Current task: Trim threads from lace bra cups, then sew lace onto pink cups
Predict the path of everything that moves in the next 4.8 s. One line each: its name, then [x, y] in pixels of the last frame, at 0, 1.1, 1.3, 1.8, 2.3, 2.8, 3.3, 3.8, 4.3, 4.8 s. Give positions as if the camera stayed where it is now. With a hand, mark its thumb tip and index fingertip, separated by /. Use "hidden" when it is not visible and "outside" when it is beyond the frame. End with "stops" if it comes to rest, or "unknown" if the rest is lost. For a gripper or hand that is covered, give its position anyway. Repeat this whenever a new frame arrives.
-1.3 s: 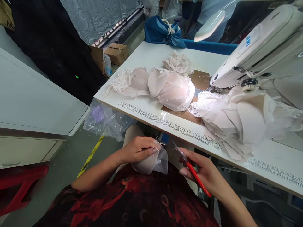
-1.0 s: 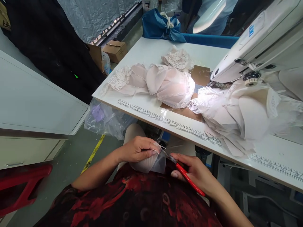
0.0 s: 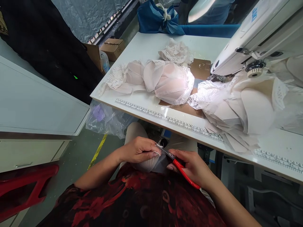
red-handled scissors: [177, 165] [190, 166] [193, 165] [191, 163] [188, 162] [185, 163] [180, 161] [185, 161] [172, 152] [167, 148]
pale pink lace bra cup: [153, 162] hidden outside [264, 106] [252, 110] [258, 106] [251, 103] stops
pale pink lace bra cup: [165, 79] [165, 79] [165, 79] [165, 79] [165, 79] [165, 79] [167, 79] [152, 118] [152, 132] [152, 134]
right hand: [167, 167]/[170, 164] [185, 172]/[178, 164] [188, 178]/[181, 164] [187, 177]/[181, 164] [181, 171]/[179, 164] [178, 177]/[173, 162] [173, 169]/[168, 159] [177, 165]/[170, 152] [162, 154]/[158, 144] [158, 151]/[155, 134]

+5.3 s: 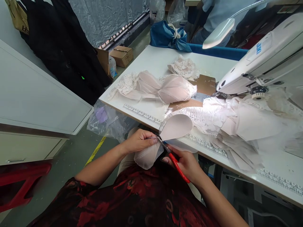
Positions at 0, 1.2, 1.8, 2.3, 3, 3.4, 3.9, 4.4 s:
red-handled scissors: [172, 158] [202, 179] [182, 168] [180, 174] [178, 175] [182, 170] [183, 172] [187, 174]
pale pink lace bra cup: [157, 143] [156, 152] [148, 165] [147, 165] [148, 168] [153, 169] [167, 171] outside
left hand: [160, 140]/[160, 145] [165, 135]/[167, 140] [160, 160]/[165, 163] [159, 160]/[163, 162] [158, 164]/[164, 166] [166, 165]/[170, 166] [179, 186]/[170, 186] unknown
right hand: [163, 160]/[159, 146] [188, 176]/[184, 162] [173, 170]/[171, 163] [171, 177]/[170, 171] [169, 178]/[171, 175] [172, 172]/[169, 169] [177, 173]/[174, 173] [181, 179]/[180, 175]

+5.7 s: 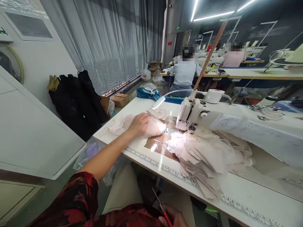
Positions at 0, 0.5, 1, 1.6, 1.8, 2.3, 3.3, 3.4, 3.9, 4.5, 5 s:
red-handled scissors: [164, 212] [163, 212] [161, 210] [152, 195] [149, 193] [146, 190] [167, 211] [164, 208] [157, 211] [155, 208] [158, 203]
pale pink lace bra cup: [151, 127] [145, 128] [134, 136] [135, 175] [133, 176] [132, 178] [132, 182] [129, 183] [133, 195] [134, 198] [139, 199]
left hand: [145, 123]/[151, 118] [137, 126]/[140, 124] [142, 125]/[139, 130] [133, 170]/[136, 176] [132, 172]/[134, 177] [131, 171]/[133, 179] [134, 166]/[140, 167] [133, 173]/[138, 176] [133, 187]/[140, 190] [134, 188]/[140, 192] [137, 191]/[142, 196]

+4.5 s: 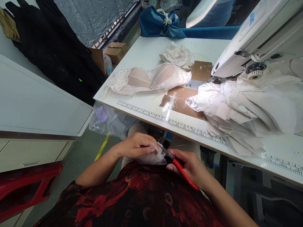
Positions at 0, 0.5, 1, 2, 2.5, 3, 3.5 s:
red-handled scissors: [176, 163] [179, 159] [186, 158] [292, 206] [269, 198] [252, 189] [242, 189]
pale pink lace bra cup: [153, 156] [157, 155] [163, 157] [241, 182] outside outside [267, 103]
left hand: [155, 151]/[162, 154] [158, 153]/[164, 156] [168, 143]/[173, 144] [260, 199]/[288, 214] outside outside [285, 117]/[297, 101]
right hand: [167, 166]/[168, 163] [169, 158]/[167, 156] [169, 156]/[170, 146] [259, 200]/[245, 158] [262, 201]/[244, 171] [247, 199]/[229, 168] [236, 196]/[219, 168]

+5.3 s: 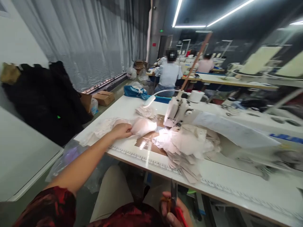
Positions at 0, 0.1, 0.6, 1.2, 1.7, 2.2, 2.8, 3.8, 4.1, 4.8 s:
red-handled scissors: [174, 207] [175, 208] [173, 209] [157, 199] [129, 166] [153, 185] [139, 189] [141, 188] [148, 189] [160, 211]
pale pink lace bra cup: [140, 127] [142, 126] [129, 148] [130, 156] [130, 171] [119, 171] [117, 173] [119, 173] [124, 170] [130, 178]
left hand: [132, 133]/[130, 134] [134, 130]/[130, 133] [140, 137]/[140, 139] [132, 167]/[132, 170] [136, 178]/[135, 182] [126, 171]/[127, 177] [125, 172]/[126, 179] [126, 173]/[128, 179] [131, 170]/[135, 173] [130, 204]/[138, 205]
right hand: [172, 215]/[163, 194] [172, 215]/[163, 193] [166, 214]/[159, 194] [148, 203]/[145, 185] [129, 167]/[127, 154] [143, 186]/[142, 166] [130, 195]/[128, 181] [132, 191]/[138, 191] [139, 190]/[141, 184] [149, 208]/[142, 201]

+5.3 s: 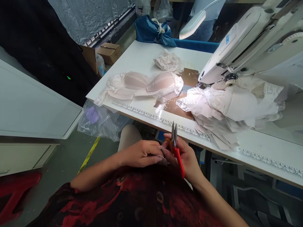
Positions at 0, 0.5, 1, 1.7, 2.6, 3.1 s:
red-handled scissors: [177, 153] [186, 164] [177, 163] stops
pale pink lace bra cup: [163, 155] [156, 154] [156, 156] [157, 157] stops
left hand: [162, 161]/[163, 165] [156, 150]/[162, 152] [156, 154]/[163, 154] [157, 155]/[164, 156] stops
right hand: [163, 150]/[163, 137] [174, 166]/[170, 150] [169, 168]/[165, 153] [167, 163]/[166, 161] [169, 164]/[168, 161] [169, 162]/[167, 158]

